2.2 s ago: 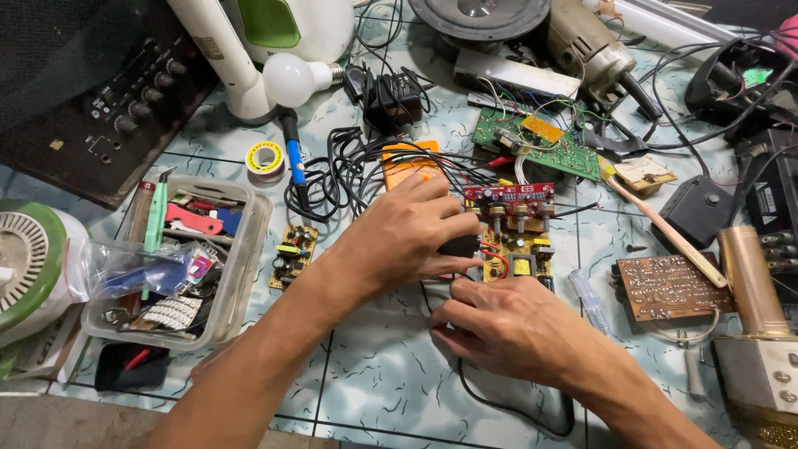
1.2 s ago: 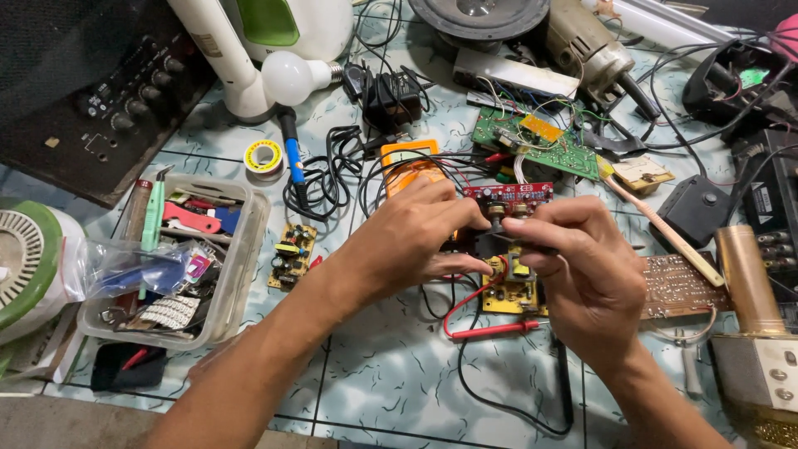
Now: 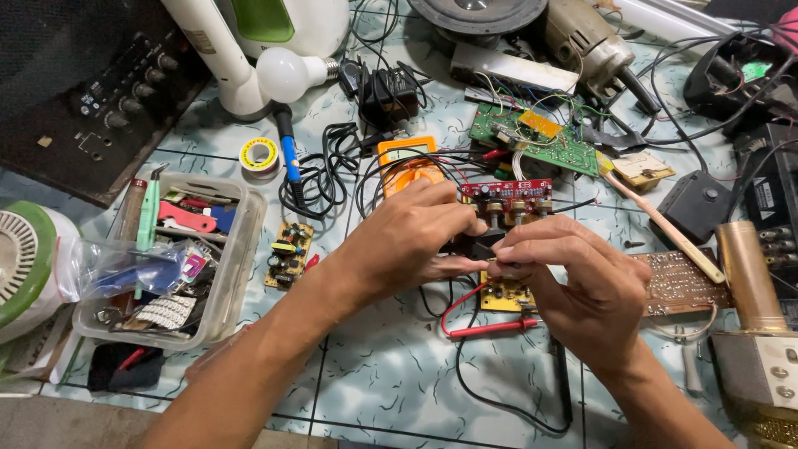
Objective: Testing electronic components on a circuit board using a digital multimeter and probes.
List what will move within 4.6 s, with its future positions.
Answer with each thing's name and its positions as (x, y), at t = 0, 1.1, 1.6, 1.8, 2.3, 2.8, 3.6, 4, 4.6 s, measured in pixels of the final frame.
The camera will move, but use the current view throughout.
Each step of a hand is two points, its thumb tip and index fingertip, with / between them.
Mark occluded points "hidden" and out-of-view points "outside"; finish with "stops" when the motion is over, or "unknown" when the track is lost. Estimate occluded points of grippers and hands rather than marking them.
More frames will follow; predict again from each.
black power adapter: (478, 244) (481, 271) (473, 254) (469, 252) (464, 241) (468, 253) (471, 237) (471, 249) (475, 243)
left hand: (483, 267)/(469, 232) (483, 294)/(497, 262) (486, 280)/(482, 242) (484, 279)/(481, 240) (489, 260)/(471, 228) (483, 271)/(474, 242) (481, 257)/(471, 224) (487, 273)/(482, 236) (483, 265)/(476, 229)
right hand: (508, 254)/(511, 260) (534, 261)/(508, 283) (502, 257)/(499, 259) (491, 256)/(504, 242) (485, 246)/(489, 243) (517, 245)/(494, 253) (490, 243)/(504, 245) (520, 237)/(500, 250) (497, 245)/(512, 251)

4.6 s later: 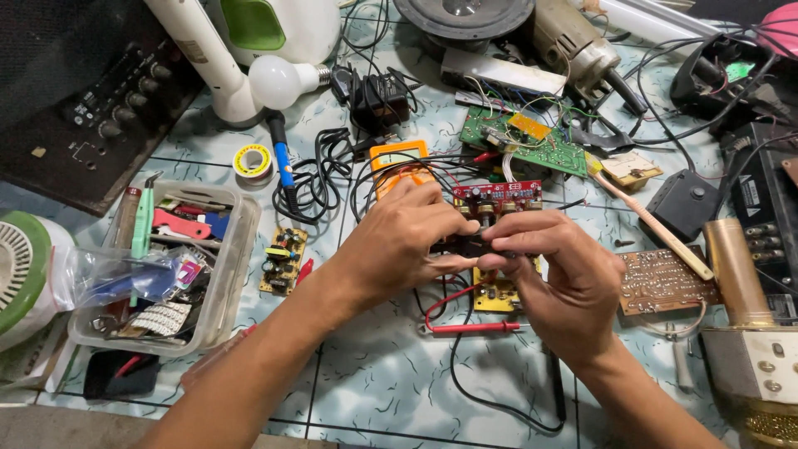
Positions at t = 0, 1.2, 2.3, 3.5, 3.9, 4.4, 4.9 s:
black power adapter: (466, 244) (478, 237) (481, 233) (481, 232) (480, 234) (482, 231) (479, 239)
thin black precision screwdriver: (501, 252) (527, 239) (559, 209) (523, 257) (507, 266) stops
left hand: (474, 266)/(467, 231) (481, 255)/(469, 225) (487, 261)/(474, 221) (485, 258)/(471, 220) (487, 255)/(471, 225) (485, 249)/(473, 220) (482, 259)/(471, 229)
right hand: (487, 246)/(500, 252) (538, 233)/(541, 233) (605, 198)/(591, 196) (537, 254)/(543, 255) (504, 272)/(517, 268) (500, 262)/(512, 259) (517, 265)/(495, 270)

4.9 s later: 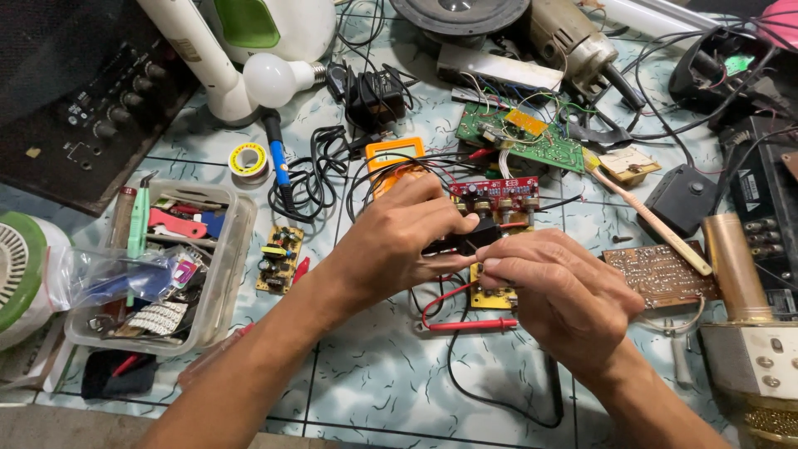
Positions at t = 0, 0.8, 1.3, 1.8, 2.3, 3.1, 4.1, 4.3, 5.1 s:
black power adapter: (474, 237) (461, 244) (461, 251) (457, 244) (457, 256) (459, 250) (472, 230) stops
thin black precision screwdriver: (497, 263) (490, 269) (505, 260) hidden hidden hidden (505, 262) (507, 254) (538, 228)
left hand: (477, 256)/(466, 227) (474, 269)/(468, 229) (476, 275)/(468, 238) (470, 268)/(468, 229) (478, 281)/(472, 247) (476, 274)/(465, 239) (470, 257)/(468, 218) (473, 250)/(466, 211) (477, 250)/(466, 214)
right hand: (510, 263)/(489, 268) (495, 273)/(500, 259) (507, 245)/(492, 259) (497, 251)/(483, 255) (512, 239)/(488, 262) (488, 251)/(485, 260) (513, 249)/(520, 253) (502, 250)/(510, 255) (528, 228)/(537, 231)

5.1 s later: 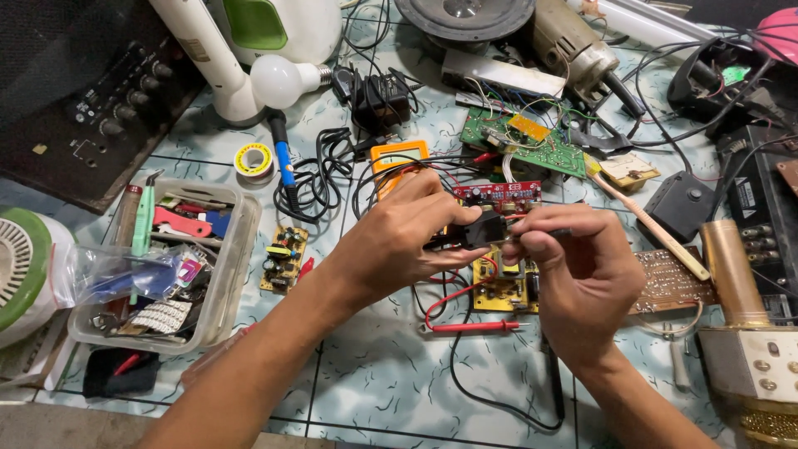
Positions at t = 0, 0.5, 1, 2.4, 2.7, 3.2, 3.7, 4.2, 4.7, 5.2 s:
black power adapter: (480, 231) (480, 232) (481, 231) (477, 228) (477, 227) (478, 233) (476, 256) (472, 245) stops
thin black precision screwdriver: (542, 232) (534, 222) (533, 220) (510, 267) (499, 279) (481, 262) hidden hidden hidden hidden
left hand: (481, 253)/(471, 217) (482, 254)/(472, 216) (484, 254)/(472, 216) (481, 249)/(471, 215) (481, 246)/(470, 212) (479, 259)/(476, 222) (474, 278)/(487, 243) (475, 268)/(479, 225) (478, 270)/(486, 227) (477, 263)/(480, 227)
right hand: (533, 231)/(541, 235) (548, 207)/(543, 216) (549, 203)/(542, 212) (489, 269)/(512, 265) (484, 280)/(497, 275) (491, 281)/(485, 275) (500, 284)/(477, 294) (492, 286)/(484, 271) (513, 263)/(505, 273) (501, 273)/(494, 263)

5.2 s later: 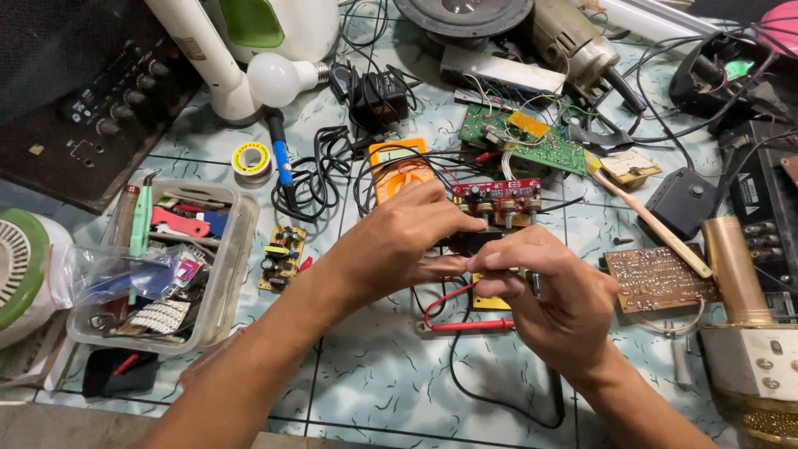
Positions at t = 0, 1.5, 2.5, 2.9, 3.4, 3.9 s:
black power adapter: (474, 242) (471, 248) (476, 237) (478, 237) (481, 239) (466, 205)
thin black precision screwdriver: hidden (506, 269) (509, 254) (540, 213) (534, 212) (475, 282)
left hand: (476, 262)/(478, 227) (472, 277)/(482, 234) (480, 262)/(473, 223) (479, 262)/(471, 225) (486, 265)/(475, 226) (477, 224)/(465, 187)
right hand: (498, 273)/(492, 262) (504, 259)/(503, 268) (505, 254)/(518, 252) (580, 196)/(569, 201) (564, 191)/(557, 197) (486, 281)/(487, 277)

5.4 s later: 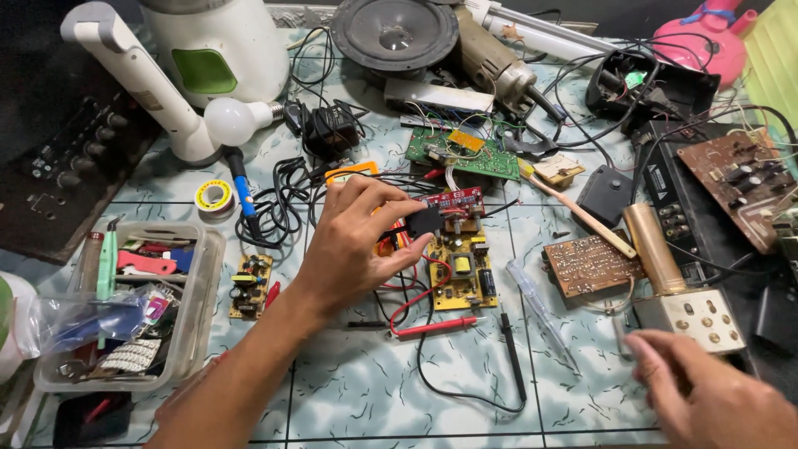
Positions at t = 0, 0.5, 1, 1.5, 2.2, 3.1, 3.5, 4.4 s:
black power adapter: (423, 222) (426, 226) (436, 240) (436, 242) (429, 237) (414, 229) (415, 236) (420, 232)
small gray-handled tool: (621, 332) (622, 352) (592, 383) (508, 276) (434, 253) (422, 226) (429, 241) (411, 237)
left hand: (433, 239)/(422, 206) (435, 244)/(427, 211) (443, 254)/(437, 226) (443, 263)/(433, 224) (441, 259)/(430, 223) (429, 245)/(421, 212) (431, 254)/(423, 224) (431, 262)/(420, 222)
right hand: (634, 359)/(629, 340) (620, 365)/(630, 362) (601, 391)/(596, 380) (513, 288)/(514, 262) (444, 264)/(440, 242) (439, 226)/(434, 219) (433, 236)/(427, 233) (429, 238)/(426, 239)

